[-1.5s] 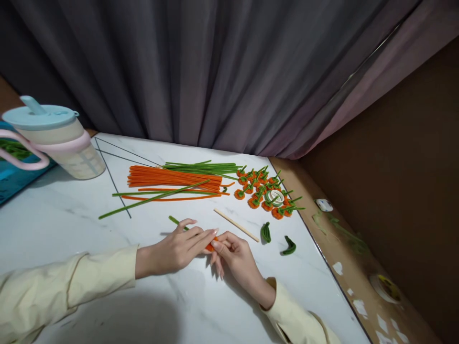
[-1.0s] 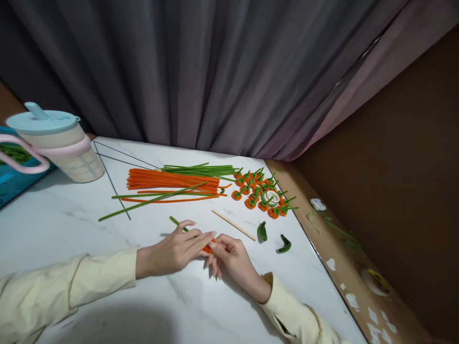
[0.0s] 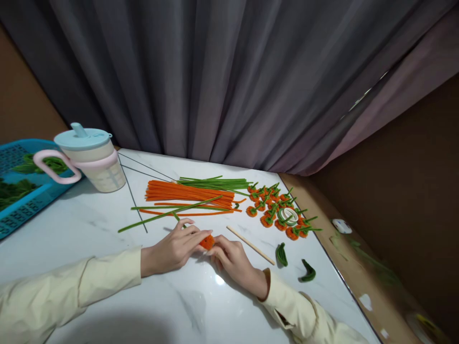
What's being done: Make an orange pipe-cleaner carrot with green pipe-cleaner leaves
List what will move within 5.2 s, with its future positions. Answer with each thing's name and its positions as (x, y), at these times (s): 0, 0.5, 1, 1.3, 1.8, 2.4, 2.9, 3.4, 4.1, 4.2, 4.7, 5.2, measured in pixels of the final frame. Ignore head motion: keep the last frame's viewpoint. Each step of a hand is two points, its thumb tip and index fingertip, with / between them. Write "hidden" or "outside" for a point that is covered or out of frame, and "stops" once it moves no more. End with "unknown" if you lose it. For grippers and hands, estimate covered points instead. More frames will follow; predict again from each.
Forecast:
orange pipe-cleaner carrot with green stem: (207, 242) (208, 240) (208, 244) (208, 248) (207, 246) (207, 244) (212, 235) (211, 242) (206, 230) (206, 231) stops
left hand: (201, 243)/(216, 231) (202, 243)/(217, 228) (203, 247)/(220, 232) (204, 254)/(216, 242) (203, 246)/(210, 246) (202, 244)/(207, 246) (215, 227)/(217, 239) (214, 233)/(215, 249) (209, 230)/(209, 226) (209, 230)/(208, 226) (210, 234)/(212, 225) (209, 231)/(209, 231)
right hand: (210, 244)/(211, 257) (216, 247)/(210, 247) (219, 249)/(210, 243) (219, 252)/(209, 245) (213, 250)/(210, 251) (213, 244)/(208, 250) (217, 234)/(215, 237) (218, 236)/(218, 242) (203, 245)/(210, 252) (204, 246)/(205, 252) (207, 246)/(208, 256) (219, 242)/(224, 260)

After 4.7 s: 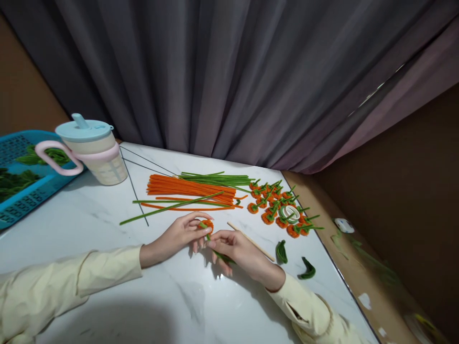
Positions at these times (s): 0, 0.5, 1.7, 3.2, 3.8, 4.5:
orange pipe-cleaner carrot with green stem: (207, 227) (205, 229) (208, 242) (209, 237) (208, 239) (207, 230)
left hand: (210, 229)/(212, 220) (209, 227)/(210, 226) (207, 248)/(217, 234) (211, 238)/(216, 234) (213, 234)/(218, 235) (209, 225)/(213, 222)
right hand: (207, 240)/(208, 250) (219, 237)/(224, 255) (229, 233)/(223, 238) (224, 244)/(215, 248) (221, 242)/(213, 250) (246, 234)/(242, 233)

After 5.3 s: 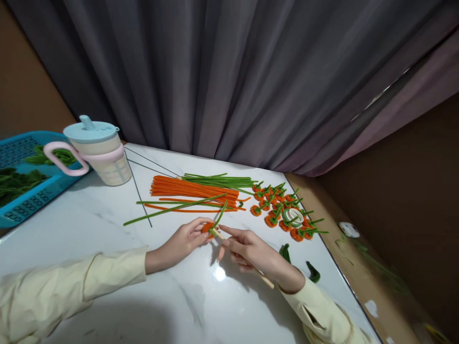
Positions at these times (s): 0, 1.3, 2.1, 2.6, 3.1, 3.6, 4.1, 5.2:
orange pipe-cleaner carrot with green stem: (209, 228) (209, 233) (212, 238) (215, 237) (215, 234) (214, 235) stops
left hand: (213, 233)/(216, 225) (216, 238)/(214, 234) (210, 222)/(218, 233) (216, 236)/(218, 233) (218, 234)/(222, 230) (215, 237)/(223, 232) (216, 230)/(223, 236) (213, 232)/(219, 238)
right hand: (223, 239)/(214, 225) (219, 245)/(208, 231) (228, 249)/(213, 256) (224, 249)/(208, 243) (220, 241)/(209, 233) (228, 249)/(210, 241) (232, 255)/(218, 255) (236, 241)/(232, 236)

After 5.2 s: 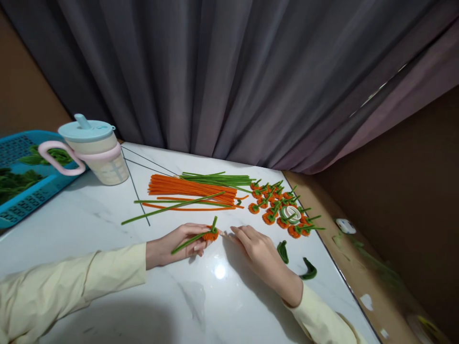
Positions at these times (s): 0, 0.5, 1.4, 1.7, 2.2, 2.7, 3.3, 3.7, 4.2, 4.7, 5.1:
orange pipe-cleaner carrot with green stem: (211, 234) (211, 245) (213, 239) (212, 240) (213, 243) (212, 245) (214, 248) (214, 243) stops
left hand: (212, 230)/(217, 235) (212, 241)/(210, 247) (215, 236)/(216, 243) (216, 243)/(226, 242) (217, 243)/(226, 247) (214, 243)/(217, 250) (216, 244)/(212, 253) (215, 240)/(220, 246) (216, 241)/(223, 246) (219, 241)/(227, 237) (218, 242)/(226, 237)
right hand: (235, 238)/(230, 234) (226, 241)/(215, 244) (224, 241)/(220, 245) (223, 237)/(227, 249) (232, 252)/(224, 252) (231, 249)/(225, 253) (223, 235)/(221, 243) (224, 235)/(223, 242) (225, 236)/(225, 242) (227, 241)/(224, 243) (231, 247)/(223, 247)

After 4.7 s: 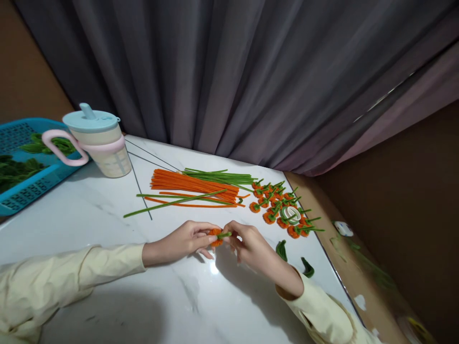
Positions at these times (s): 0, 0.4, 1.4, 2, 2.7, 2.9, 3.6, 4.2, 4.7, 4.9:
orange pipe-cleaner carrot with green stem: (216, 237) (215, 238) (216, 249) (219, 246) (212, 252) (214, 237) (218, 231) (218, 237) (217, 238) (219, 241)
left hand: (221, 239)/(229, 235) (220, 240)/(227, 235) (215, 245)/(215, 244) (220, 241)/(218, 257) (226, 238)/(218, 253) (220, 227)/(214, 244) (222, 233)/(228, 222) (223, 237)/(217, 241) (223, 240)/(219, 244) (224, 244)/(221, 247)
right hand: (229, 239)/(226, 241) (233, 245)/(224, 244) (230, 258)/(223, 257) (234, 250)/(225, 253) (225, 264)/(220, 250) (236, 238)/(224, 234) (225, 233)/(229, 230) (226, 238)/(228, 233) (227, 238)/(224, 244) (228, 238)/(228, 249)

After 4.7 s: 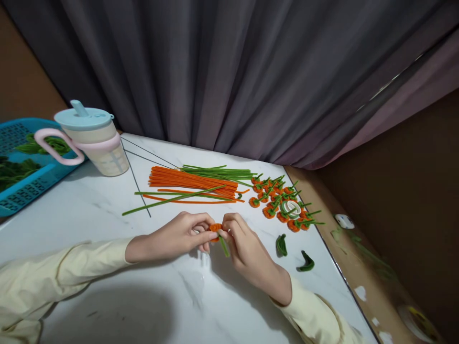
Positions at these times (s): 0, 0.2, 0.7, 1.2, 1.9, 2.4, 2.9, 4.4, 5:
orange pipe-cleaner carrot with green stem: (216, 232) (217, 235) (216, 243) (214, 241) (217, 233) (216, 238) (219, 236) (213, 246) (213, 252)
left hand: (221, 234)/(217, 238) (222, 238)/(219, 242) (221, 239)/(220, 243) (215, 235)/(223, 236) (217, 228)/(221, 228) (218, 230)/(223, 233) (216, 229)/(215, 233) (225, 230)/(223, 248) (221, 243)/(215, 252)
right hand: (226, 232)/(222, 238) (226, 232)/(227, 243) (221, 231)/(225, 243) (221, 227)/(222, 232) (226, 233)/(223, 233) (230, 237)/(223, 241) (237, 238)/(226, 240) (229, 247)/(221, 255) (228, 242)/(222, 252)

